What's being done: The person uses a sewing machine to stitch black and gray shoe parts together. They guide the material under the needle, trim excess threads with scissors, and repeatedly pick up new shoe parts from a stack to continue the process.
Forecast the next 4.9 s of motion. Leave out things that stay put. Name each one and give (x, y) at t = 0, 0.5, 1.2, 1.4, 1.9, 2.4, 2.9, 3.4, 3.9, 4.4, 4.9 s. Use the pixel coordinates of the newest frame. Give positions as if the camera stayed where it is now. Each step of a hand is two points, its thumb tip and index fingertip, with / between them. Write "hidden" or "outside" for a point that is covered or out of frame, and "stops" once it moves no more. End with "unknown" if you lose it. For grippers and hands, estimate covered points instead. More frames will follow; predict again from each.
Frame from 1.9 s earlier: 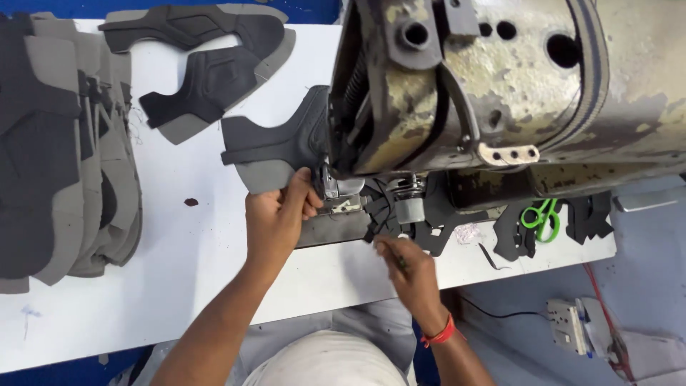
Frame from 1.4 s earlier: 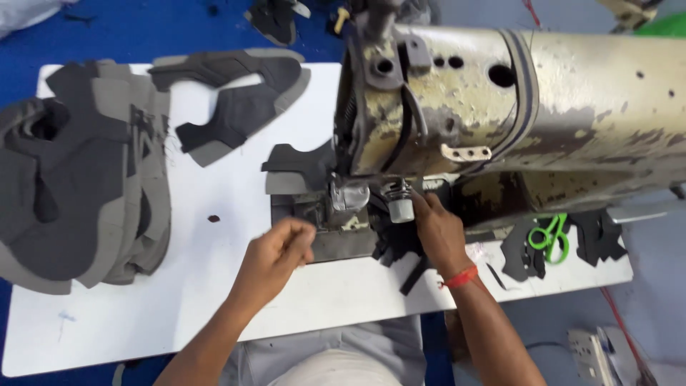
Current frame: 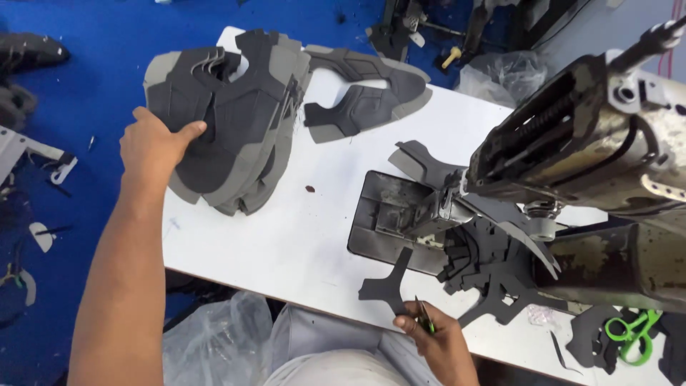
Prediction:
green-handled thread snips: (424, 317) (430, 335) (545, 347) outside (463, 320) (479, 308) (462, 305) (476, 306) (464, 315) (532, 329) (493, 320)
black and gray shoe upper: (214, 118) (213, 170) (414, 269) (420, 293) (415, 290) (416, 291) (412, 295) stops
black Y-shaped overlay piece: (388, 286) (401, 319) (498, 286) (521, 317) (431, 262) (419, 248) (412, 254) (397, 251) stops
left hand: (201, 127)/(146, 123) (189, 167)/(180, 151) (395, 278)/(394, 250) (412, 287)/(410, 254) (419, 299)/(413, 259) (405, 268)/(406, 251) (392, 265)/(390, 275) (400, 273)/(397, 262) stops
right hand: (397, 317)/(399, 313) (412, 334)/(413, 330) (518, 331)/(521, 329) (526, 363)/(533, 347) (442, 302)/(446, 288) (453, 294)/(448, 278) (429, 295)/(433, 283) (452, 295)/(440, 287) (436, 308)/(428, 292) (510, 309)/(495, 296) (471, 306)/(460, 295)

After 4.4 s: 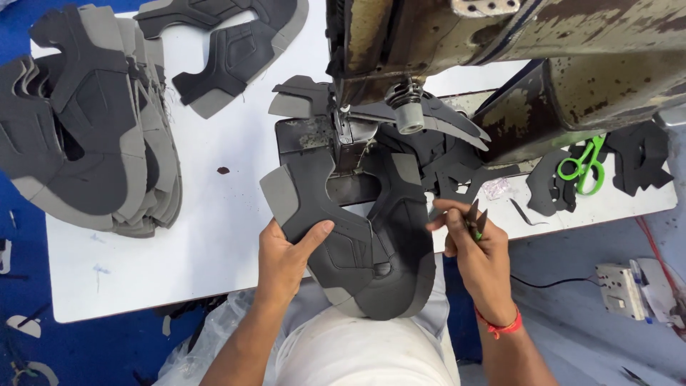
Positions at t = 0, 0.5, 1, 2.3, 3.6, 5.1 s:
green-handled thread snips: (476, 224) (441, 229) (398, 225) (421, 257) (415, 231) (416, 198)
black and gray shoe upper: (354, 238) (356, 239) (355, 243) (366, 230) (362, 220) (354, 196)
black Y-shaped overlay piece: (317, 199) (321, 200) (324, 204) (345, 216) (346, 196) (351, 153)
left hand: (327, 225)/(321, 212) (331, 225)/(325, 212) (334, 228)/(326, 215) (335, 213)/(325, 180) (327, 181)/(320, 184) (335, 147)/(312, 111)
right hand: (449, 213)/(434, 206) (415, 225)/(404, 218) (371, 234)/(365, 224) (386, 250)/(392, 238) (381, 235)/(386, 225) (381, 205)/(383, 205)

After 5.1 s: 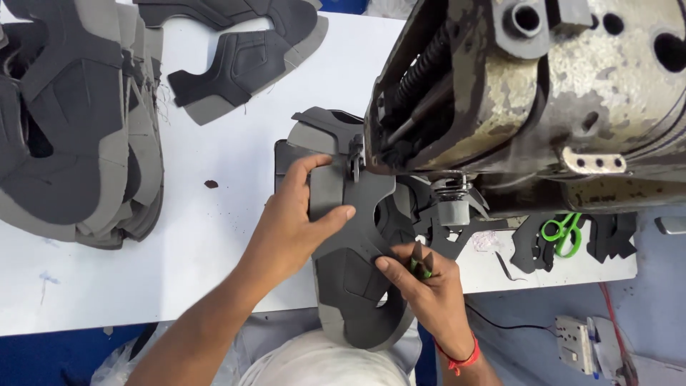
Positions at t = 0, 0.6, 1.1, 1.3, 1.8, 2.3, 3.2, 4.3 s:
green-handled thread snips: (421, 263) (423, 234) (408, 218) (405, 217) (399, 215) (400, 216) (394, 208) (466, 289)
black and gray shoe upper: (359, 257) (363, 244) (334, 220) (325, 212) (318, 228) (315, 233) (305, 216) (350, 213)
black Y-shaped overlay piece: (362, 209) (357, 193) (365, 188) (367, 186) (361, 186) (358, 189) (350, 133) (309, 144)
left hand: (350, 209)/(328, 160) (336, 202)/(317, 157) (342, 150)/(350, 104) (351, 145)/(358, 88) (352, 194)/(335, 155) (358, 201)/(334, 156) (348, 182)/(340, 121) (332, 182)/(310, 156)
right hand: (383, 265)/(385, 262) (384, 234)/(388, 233) (372, 215)/(374, 222) (366, 212)/(370, 230) (363, 210)/(357, 220) (365, 217)/(362, 232) (363, 192)/(349, 212) (432, 263)/(448, 236)

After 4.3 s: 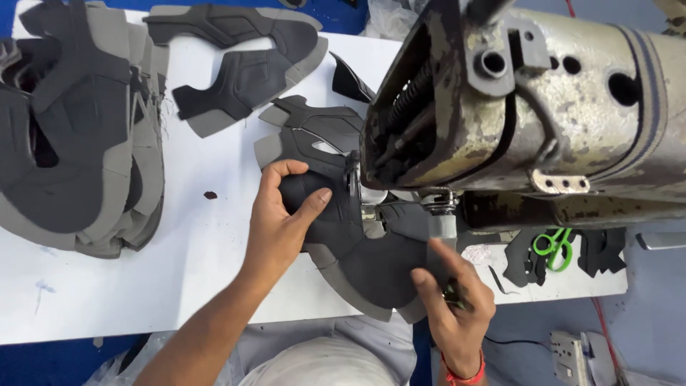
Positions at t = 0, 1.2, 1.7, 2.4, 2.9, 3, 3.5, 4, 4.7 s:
green-handled thread snips: (453, 294) (488, 310) (456, 279) (427, 251) (420, 233) (424, 232) (421, 230) (418, 228) (413, 230)
black and gray shoe upper: (348, 80) (181, 67) (118, 83) (208, 53) hidden hidden hidden hidden hidden
black and gray shoe upper: (343, 220) (342, 224) (342, 224) (364, 231) (364, 226) (360, 225) (354, 205) (356, 197) (342, 185)
black Y-shaped overlay piece: (305, 155) (274, 215) hidden hidden hidden hidden hidden hidden hidden
left hand: (327, 191)/(307, 167) (194, 84)/(117, 70) (193, 153)/(99, 162) (345, 266)/(323, 214) (341, 260)/(325, 207) (342, 253)/(326, 201) (342, 216)/(328, 162) (326, 163)/(352, 161) (343, 216)/(324, 214)
right hand: (422, 269)/(437, 244) (513, 314)/(483, 267) (211, 245)/(250, 236) (402, 247)/(409, 220) (388, 227)/(395, 204) (388, 217)/(396, 200) (394, 192)/(396, 181) (392, 213)/(392, 197) (389, 214)/(387, 195)

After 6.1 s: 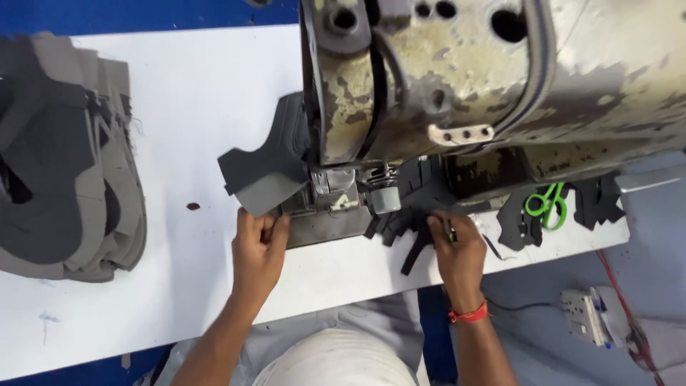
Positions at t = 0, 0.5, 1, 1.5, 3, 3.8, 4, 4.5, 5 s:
green-handled thread snips: (450, 231) (447, 209) (444, 214) (460, 239) (375, 304) (447, 239) (388, 291) (394, 316) (400, 307)
black and gray shoe upper: (279, 161) (284, 178) stops
black and gray shoe upper: (43, 161) (43, 161) (43, 161) (43, 161) (43, 161) (43, 161) (43, 161) (43, 161) (20, 176)
black Y-shaped overlay piece: hidden hidden hidden hidden hidden (419, 224) (354, 281) (340, 322) (354, 318)
left hand: (285, 218)/(269, 208) (268, 268)/(259, 245) (277, 265)/(275, 254) (266, 263)/(279, 239) (299, 273)/(314, 247) (308, 266)/(313, 256) (336, 275)/(340, 275) (100, 236)/(101, 231) (16, 191)/outside
right hand: (433, 220)/(440, 213) (432, 211)/(452, 192) (428, 214)/(456, 199) (440, 229)/(462, 222) (357, 303)/(351, 292) (423, 233)/(432, 229) (360, 286)/(370, 288) (365, 322)/(367, 316) (374, 305)/(367, 302)

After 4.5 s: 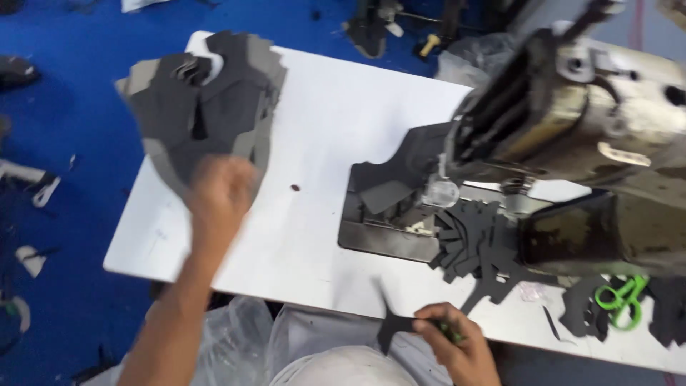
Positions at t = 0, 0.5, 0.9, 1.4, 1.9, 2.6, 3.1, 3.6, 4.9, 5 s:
green-handled thread snips: (448, 329) (452, 326) (383, 317) (503, 318) (557, 358) (444, 307) (454, 293) (444, 293) (447, 291) (466, 295)
black and gray shoe upper: (198, 118) (192, 120) (216, 192) (408, 282) (404, 275) (402, 274) (396, 275) (393, 271) stops
black Y-shaped overlay piece: (393, 322) (402, 325) (327, 309) (405, 293) (500, 273) (412, 251) (386, 235) (381, 231) (373, 236) (370, 236)
left hand: (242, 175)/(245, 172) (185, 130)/(115, 100) (174, 223)/(169, 203) (361, 268)/(362, 239) (392, 267)/(388, 235) (407, 293)/(397, 251) (372, 253)/(376, 237) (370, 246)/(371, 243) (379, 261)/(371, 249) (376, 261)/(369, 248)
right hand: (418, 327)/(420, 323) (425, 317)/(418, 314) (358, 315)/(350, 314) (467, 306)/(470, 319) (522, 329)/(535, 303) (418, 294)/(418, 276) (438, 277)/(425, 266) (423, 282)/(410, 270) (420, 280)/(411, 281) (445, 279)/(429, 278)

